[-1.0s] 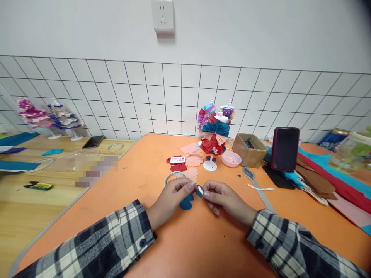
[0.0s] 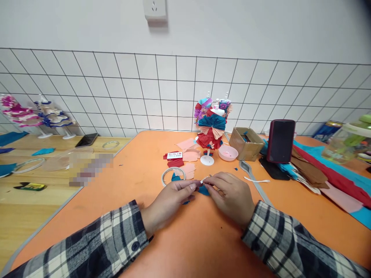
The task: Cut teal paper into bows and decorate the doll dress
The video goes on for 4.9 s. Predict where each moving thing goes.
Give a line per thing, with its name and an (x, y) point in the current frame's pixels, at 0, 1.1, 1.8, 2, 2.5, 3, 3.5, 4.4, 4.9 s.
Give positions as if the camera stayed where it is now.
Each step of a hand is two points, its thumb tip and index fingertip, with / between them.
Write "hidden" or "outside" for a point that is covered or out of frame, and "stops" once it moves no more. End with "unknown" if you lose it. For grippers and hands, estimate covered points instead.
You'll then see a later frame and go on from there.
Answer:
short white tape strip: (202, 182) (201, 185) (238, 152) (247, 137) (250, 136) hidden hidden hidden hidden
left hand: (198, 186)/(203, 184) (200, 188)/(199, 188) (193, 184)/(191, 182) (193, 185)/(191, 185) (193, 187)/(192, 186) (194, 187)/(192, 187) (193, 187)/(192, 187) (199, 190)/(198, 192) (198, 195)/(202, 183)
right hand: (207, 185)/(203, 184) (203, 185)/(204, 188) (240, 153)/(241, 153) (254, 138)/(253, 137) (256, 139)/(252, 137) (257, 143)/(250, 143) (265, 133)/(260, 124) (206, 187)/(202, 190) (207, 192)/(203, 194)

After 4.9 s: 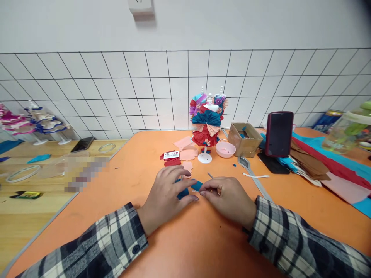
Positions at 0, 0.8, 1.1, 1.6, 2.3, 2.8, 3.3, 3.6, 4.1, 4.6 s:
small teal paper piece: (197, 186) (200, 190) (203, 210) (219, 242) (207, 203) stops
left hand: (195, 195)/(198, 183) (197, 198)/(203, 182) (200, 204)/(206, 194) (218, 267)/(218, 245) (208, 228)/(208, 212) (209, 228)/(205, 215) (209, 229)/(212, 209) (210, 229)/(212, 210) (208, 227)/(211, 211) (208, 227)/(212, 207)
right hand: (204, 191)/(200, 194) (221, 175)/(214, 161) (204, 197)/(197, 189) (218, 171)/(213, 167) (221, 169)/(215, 166) (224, 168)/(216, 164) (220, 174)/(216, 170) (229, 166)/(214, 159) (219, 177)/(214, 170) (220, 181)/(210, 170)

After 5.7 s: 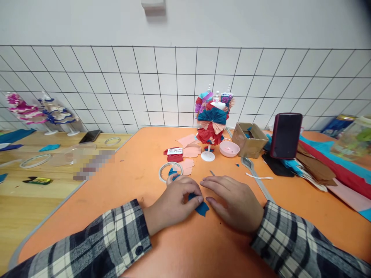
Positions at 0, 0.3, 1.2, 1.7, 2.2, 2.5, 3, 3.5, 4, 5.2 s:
small teal paper piece: (201, 206) (200, 206) (200, 206) (199, 204) hidden hidden hidden hidden (201, 198) (195, 197)
small metal scissors: (212, 174) (212, 174) (212, 174) (221, 183) (219, 182) (220, 181) (222, 182) (221, 181) (221, 174) hidden
teal paper cutouts: (173, 173) (173, 173) (173, 173) (173, 173) (173, 173) (173, 173) (173, 173) (173, 173) (173, 173) (177, 184)
left hand: (203, 198)/(202, 201) (200, 195)/(201, 200) (201, 195)/(205, 191) (211, 207)/(216, 201) (220, 201)/(216, 196) (222, 203)/(218, 195) (218, 201)/(219, 194) (217, 202)/(219, 191) (206, 218)/(203, 212) (174, 185)/(173, 181)
right hand: (210, 197)/(202, 186) (208, 201)/(201, 186) (233, 177)/(229, 179) (232, 181)/(229, 183) (225, 182)/(222, 184) (228, 184)/(224, 186) (231, 189)/(229, 187) (228, 189)/(226, 190) (223, 180)/(220, 177) (200, 166)/(199, 168)

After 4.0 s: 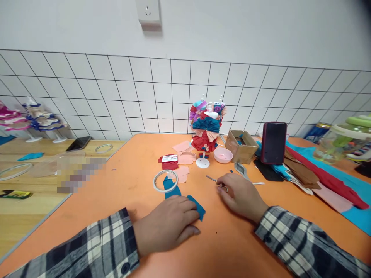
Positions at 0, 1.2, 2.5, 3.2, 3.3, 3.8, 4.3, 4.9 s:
small teal paper piece: (197, 207) (190, 206) (190, 206) (212, 219) (209, 213) (200, 199) stops
white tape roll: (166, 181) (167, 181) (172, 173) (166, 173) stops
pink paper piece: (183, 174) (190, 171) (197, 176) (206, 177) stops
left hand: (202, 228)/(198, 222) (169, 195)/(168, 190) (185, 194)/(192, 184) (211, 237)/(206, 224) (207, 228)/(209, 219) (199, 209)/(200, 202) (202, 213)/(200, 217) (202, 208)/(201, 213)
right hand: (218, 187)/(215, 184) (195, 174)/(195, 175) (201, 186)/(198, 186) (211, 195)/(208, 195) (211, 203)/(207, 203) (206, 210)/(203, 214) (207, 211)/(208, 218) (207, 208)/(206, 212)

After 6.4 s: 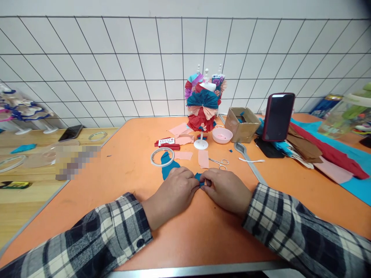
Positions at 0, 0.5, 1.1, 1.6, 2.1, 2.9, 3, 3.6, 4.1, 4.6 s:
small teal paper piece: (199, 179) (200, 180) (199, 182) (200, 182) (202, 184) (203, 186) (202, 186) (199, 185) stops
pink paper piece: (203, 158) (203, 158) (203, 158) (203, 158) (203, 158) (198, 167) (197, 168) (197, 170) (193, 169) (198, 171)

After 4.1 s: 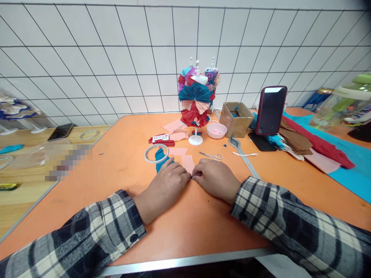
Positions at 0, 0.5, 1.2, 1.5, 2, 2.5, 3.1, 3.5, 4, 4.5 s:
pink paper piece: (188, 165) (192, 166) (193, 167) (193, 167) (191, 168) (192, 169) (192, 171) (192, 172) (193, 175) (193, 176)

